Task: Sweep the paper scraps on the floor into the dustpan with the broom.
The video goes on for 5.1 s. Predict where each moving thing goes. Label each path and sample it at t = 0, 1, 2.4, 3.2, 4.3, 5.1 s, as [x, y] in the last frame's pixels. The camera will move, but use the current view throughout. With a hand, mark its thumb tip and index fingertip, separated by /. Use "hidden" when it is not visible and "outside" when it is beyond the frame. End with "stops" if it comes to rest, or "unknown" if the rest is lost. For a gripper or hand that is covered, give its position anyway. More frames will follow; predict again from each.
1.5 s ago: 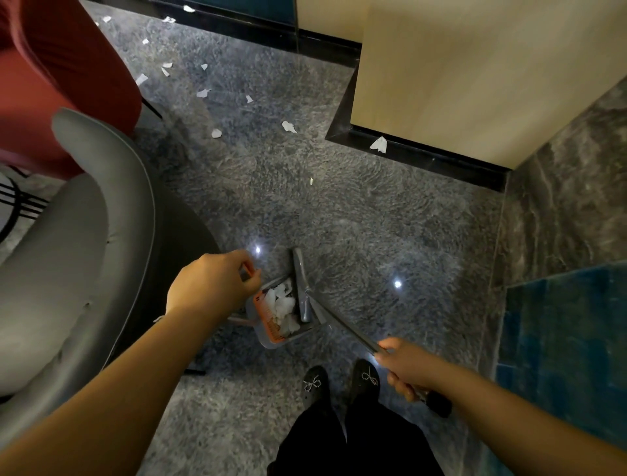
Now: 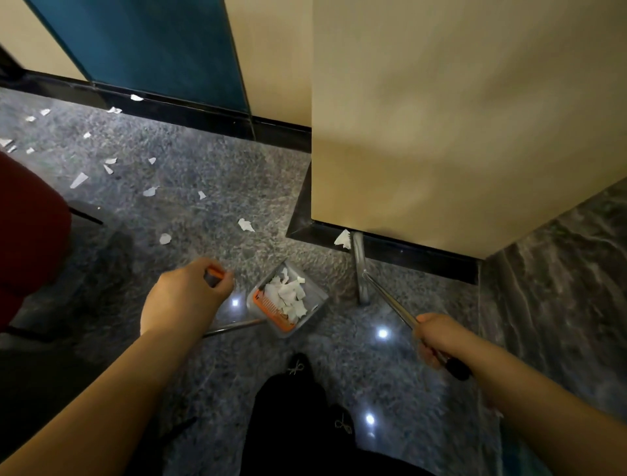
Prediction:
grey long-handled broom: [380, 292] [363, 201] [315, 220] [248, 280] [234, 167] [206, 156]
grey and orange dustpan: [284, 299] [287, 188] [219, 263] [196, 285] [155, 195] [153, 145]
pile of paper scraps: [287, 295] [289, 186] [219, 261] [197, 283] [159, 192] [156, 143]
large white paper scrap: [343, 238] [342, 228] [283, 233] hidden hidden hidden
left hand: [230, 273]/[223, 281] [247, 176]/[243, 183] [167, 244]/[162, 254] [151, 263]/[146, 272] [109, 182]/[107, 191] [114, 127]/[111, 133]
right hand: [424, 340]/[422, 340] [405, 222]/[393, 225] [347, 231]/[342, 223] [287, 283]/[282, 277] [263, 176]/[261, 170] [232, 147]/[230, 152]

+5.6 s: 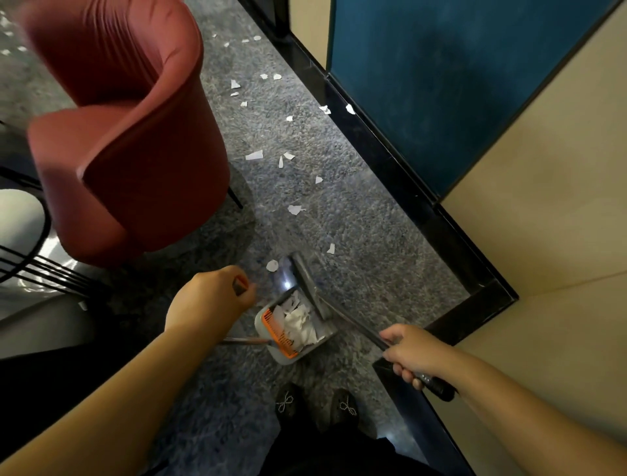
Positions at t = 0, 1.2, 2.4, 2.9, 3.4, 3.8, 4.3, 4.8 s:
grey long-handled broom: [343, 314] [323, 175] [258, 251] [280, 243] [349, 211] [364, 203] [331, 208] [315, 231]
grey and orange dustpan: [293, 327] [230, 213] [201, 241] [207, 240] [270, 201] [294, 181] [299, 177] [274, 214]
pile of paper scraps: [297, 324] [232, 211] [205, 237] [209, 239] [270, 199] [295, 180] [300, 175] [276, 212]
left hand: [256, 282]/[246, 285] [195, 177]/[186, 183] [172, 200]/[164, 207] [163, 199]/[156, 205] [252, 165]/[245, 170] [290, 140]/[281, 146] [293, 140]/[283, 144] [252, 182]/[243, 186]
right hand: [386, 352]/[379, 332] [351, 185]/[347, 180] [287, 262]/[283, 256] [315, 261]/[313, 253] [372, 231]/[374, 223] [381, 218]/[380, 213] [354, 221]/[350, 218] [339, 246]/[337, 239]

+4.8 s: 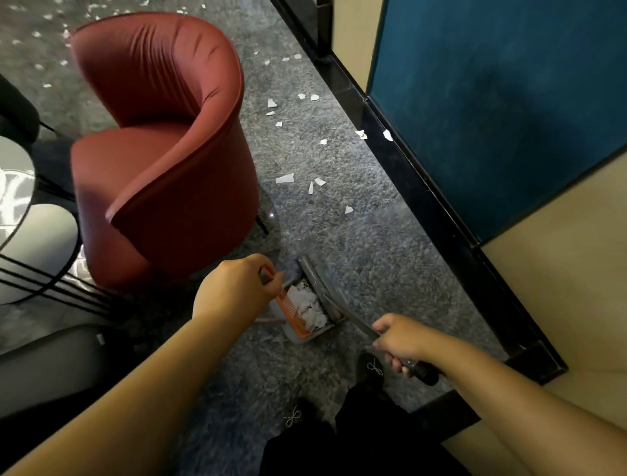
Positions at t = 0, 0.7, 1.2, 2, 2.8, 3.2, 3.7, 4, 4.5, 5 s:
grey long-handled broom: [348, 313] outside outside hidden hidden hidden hidden hidden hidden hidden
grey and orange dustpan: [305, 308] outside outside hidden hidden hidden hidden hidden hidden hidden
pile of paper scraps: [308, 305] outside outside hidden hidden hidden hidden hidden hidden hidden
left hand: [284, 269]/[273, 270] outside outside unknown
right hand: [375, 340]/[372, 323] [359, 475]/[345, 462] outside unknown

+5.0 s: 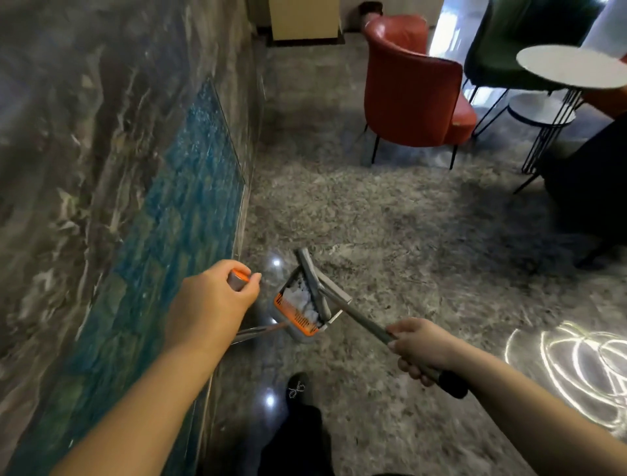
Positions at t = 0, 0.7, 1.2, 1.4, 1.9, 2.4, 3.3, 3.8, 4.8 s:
grey long-handled broom: [351, 311] [317, 143] [311, 82] [305, 67] [306, 42] [317, 15] outside outside outside
grey and orange dustpan: [307, 304] [286, 122] [287, 62] [283, 52] [288, 23] outside outside outside outside
pile of paper scraps: [302, 302] [283, 121] [285, 61] [281, 51] [286, 22] outside outside outside outside
left hand: [259, 274]/[250, 279] [262, 98]/[257, 102] [269, 46]/[265, 50] [267, 35]/[263, 39] [274, 8]/[270, 11] outside outside outside outside
right hand: [392, 346]/[384, 331] [339, 153]/[333, 154] [329, 88]/[324, 88] [320, 72]/[318, 72] [317, 44]/[316, 48] [327, 17]/[324, 21] outside/[336, 1] outside outside

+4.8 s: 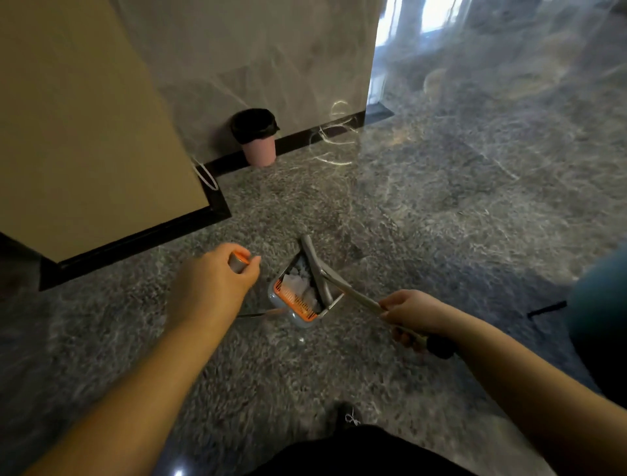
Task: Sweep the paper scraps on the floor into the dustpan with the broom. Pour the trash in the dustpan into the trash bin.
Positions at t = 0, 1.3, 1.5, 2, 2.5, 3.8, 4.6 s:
grey long-handled broom: [350, 292] [329, 70] [319, 46] [290, 25] [291, 4] outside outside
grey and orange dustpan: [303, 291] [304, 50] [295, 25] [270, 1] outside outside outside
pile of paper scraps: [300, 288] [302, 49] [293, 24] outside outside outside outside
left hand: [258, 256]/[248, 261] [275, 31]/[270, 35] [263, 5]/[259, 8] outside outside outside outside
right hand: [387, 318]/[379, 318] [354, 70]/[348, 74] [343, 45]/[336, 48] [313, 21]/[306, 26] [311, 0]/[305, 2] outside outside

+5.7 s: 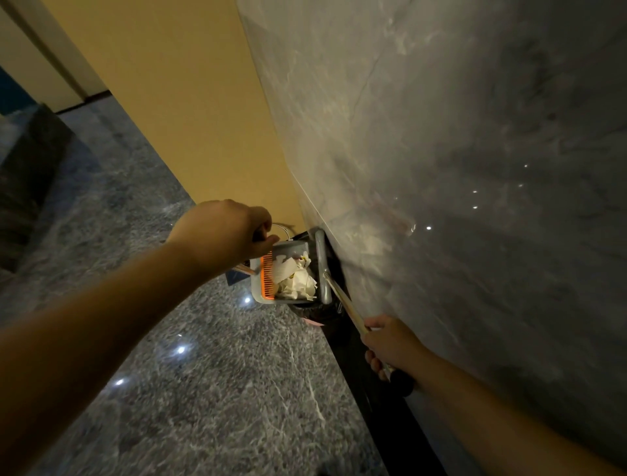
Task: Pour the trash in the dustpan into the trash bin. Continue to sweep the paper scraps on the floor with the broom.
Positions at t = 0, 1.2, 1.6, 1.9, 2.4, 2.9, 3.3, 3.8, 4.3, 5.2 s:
grey long-handled broom: [343, 298] [345, 296] [347, 293] [345, 292] [343, 295] [344, 298] [347, 297] [346, 296] [348, 296] [233, 324]
grey and orange dustpan: [285, 273] hidden hidden hidden [288, 270] [287, 269] [283, 263] [286, 268] [290, 269] [144, 334]
pile of paper scraps: [295, 277] hidden hidden hidden [303, 282] [305, 284] [308, 285] [304, 291] [288, 300] [259, 316]
right hand: [365, 335]/[360, 323] [365, 328]/[354, 328] [365, 323]/[357, 324] [363, 323]/[357, 323] [363, 332]/[359, 335] [361, 335]/[360, 320] [367, 334]/[367, 332] [367, 334]/[364, 332] [367, 337]/[365, 332] [268, 362]/[259, 344]

